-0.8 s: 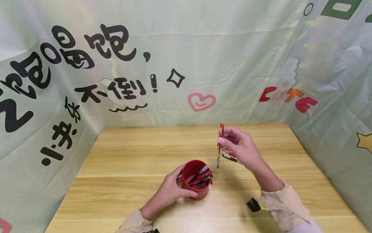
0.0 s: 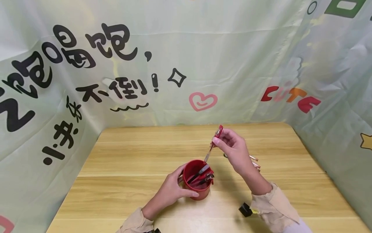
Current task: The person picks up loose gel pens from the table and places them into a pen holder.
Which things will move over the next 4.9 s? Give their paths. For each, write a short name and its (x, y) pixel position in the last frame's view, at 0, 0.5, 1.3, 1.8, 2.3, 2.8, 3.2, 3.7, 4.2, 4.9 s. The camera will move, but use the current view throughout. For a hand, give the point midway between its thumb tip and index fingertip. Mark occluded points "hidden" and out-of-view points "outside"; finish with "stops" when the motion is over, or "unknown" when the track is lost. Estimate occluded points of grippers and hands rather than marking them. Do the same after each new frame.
red gel pen: (213, 144) (207, 154) (204, 163) (202, 169) stops
right hand: (218, 139) (211, 149) (206, 155) (204, 160) (203, 162) (207, 160) (208, 160) (215, 153) (228, 143) (237, 144)

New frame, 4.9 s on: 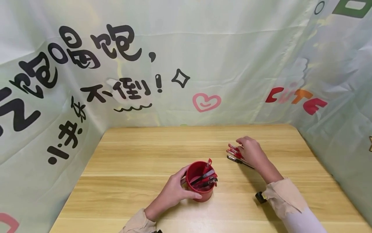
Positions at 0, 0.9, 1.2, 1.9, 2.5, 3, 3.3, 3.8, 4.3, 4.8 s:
red gel pen: (237, 150) (239, 149) (239, 149) (246, 150) (244, 144) (235, 145) (229, 147) (226, 147) (218, 152) (212, 159)
right hand: (241, 145) (241, 149) (241, 149) (245, 149) (246, 138) (239, 136) (235, 138) (234, 139) (226, 145) (221, 153)

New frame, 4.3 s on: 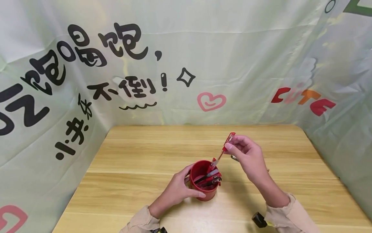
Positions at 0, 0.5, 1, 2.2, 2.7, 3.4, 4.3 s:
red gel pen: (223, 151) (216, 158) (214, 165) (213, 171) stops
right hand: (231, 145) (226, 152) (222, 160) (221, 165) (222, 163) (239, 142) (238, 148)

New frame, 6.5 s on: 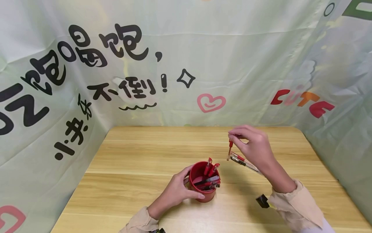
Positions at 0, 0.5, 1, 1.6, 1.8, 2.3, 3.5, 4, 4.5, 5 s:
red gel pen: (230, 147) (233, 152) (225, 158) (216, 170) (215, 172) (214, 176) stops
right hand: (232, 136) (243, 138) (236, 145) (227, 162) (224, 166) (220, 172) (224, 162) (236, 147) (237, 150) (236, 155)

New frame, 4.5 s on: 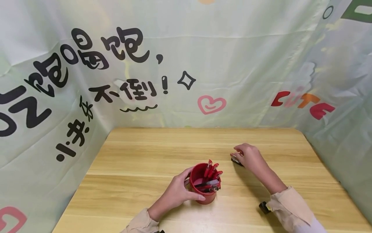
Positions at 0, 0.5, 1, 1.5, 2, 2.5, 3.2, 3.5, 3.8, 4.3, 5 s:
red gel pen: (241, 159) (243, 161) (243, 161) (242, 156) (239, 149) (236, 153) (233, 152) (225, 159) (220, 165) (217, 172) (215, 175)
right hand: (238, 152) (237, 156) (236, 158) (238, 150) (236, 143) (237, 142) (245, 141) (238, 148) (231, 156) (225, 165) (221, 170)

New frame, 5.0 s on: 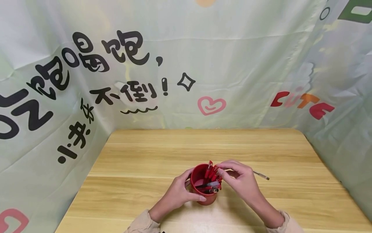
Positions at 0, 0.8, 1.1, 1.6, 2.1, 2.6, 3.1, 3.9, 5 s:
black gel pen: (257, 173) (257, 173) (257, 173) (257, 173) (239, 165) (240, 166) (239, 165) (234, 158) (230, 162)
right hand: (221, 171) (227, 162) (234, 154) (236, 158) (235, 162) (235, 164) (235, 164) (229, 154) (246, 147)

